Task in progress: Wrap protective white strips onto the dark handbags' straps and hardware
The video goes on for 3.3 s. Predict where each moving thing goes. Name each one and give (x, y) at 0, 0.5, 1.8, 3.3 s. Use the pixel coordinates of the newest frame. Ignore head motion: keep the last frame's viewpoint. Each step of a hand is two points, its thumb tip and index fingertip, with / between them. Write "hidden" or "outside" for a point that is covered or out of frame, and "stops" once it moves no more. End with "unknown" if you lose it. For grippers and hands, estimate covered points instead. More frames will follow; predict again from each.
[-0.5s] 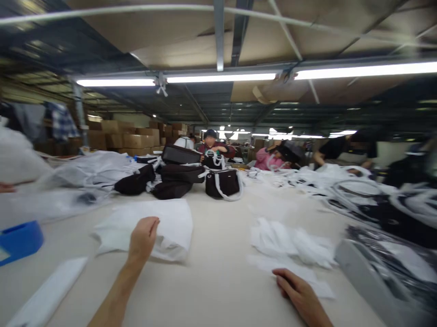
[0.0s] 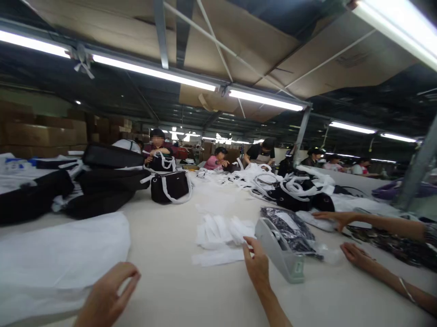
bunch of white protective strips: (222, 233) (219, 236) (207, 242) (204, 251)
left hand: (137, 278)/(138, 277) (215, 269)/(219, 264) unknown
right hand: (244, 243)/(242, 239) (226, 228)/(243, 217) (207, 265)/(202, 243) (233, 207)/(232, 211)

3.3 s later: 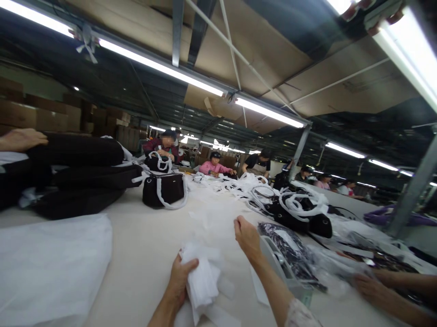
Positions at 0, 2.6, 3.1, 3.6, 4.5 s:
bunch of white protective strips: (201, 275) (157, 252) (158, 253) (104, 294) outside
left hand: (199, 260)/(192, 250) (149, 240)/(149, 247) (153, 239)/(154, 249) (107, 261)/(116, 243) outside
right hand: (236, 221)/(234, 226) outside/(198, 317) (218, 259)/(212, 251) (160, 254)/(148, 250) outside

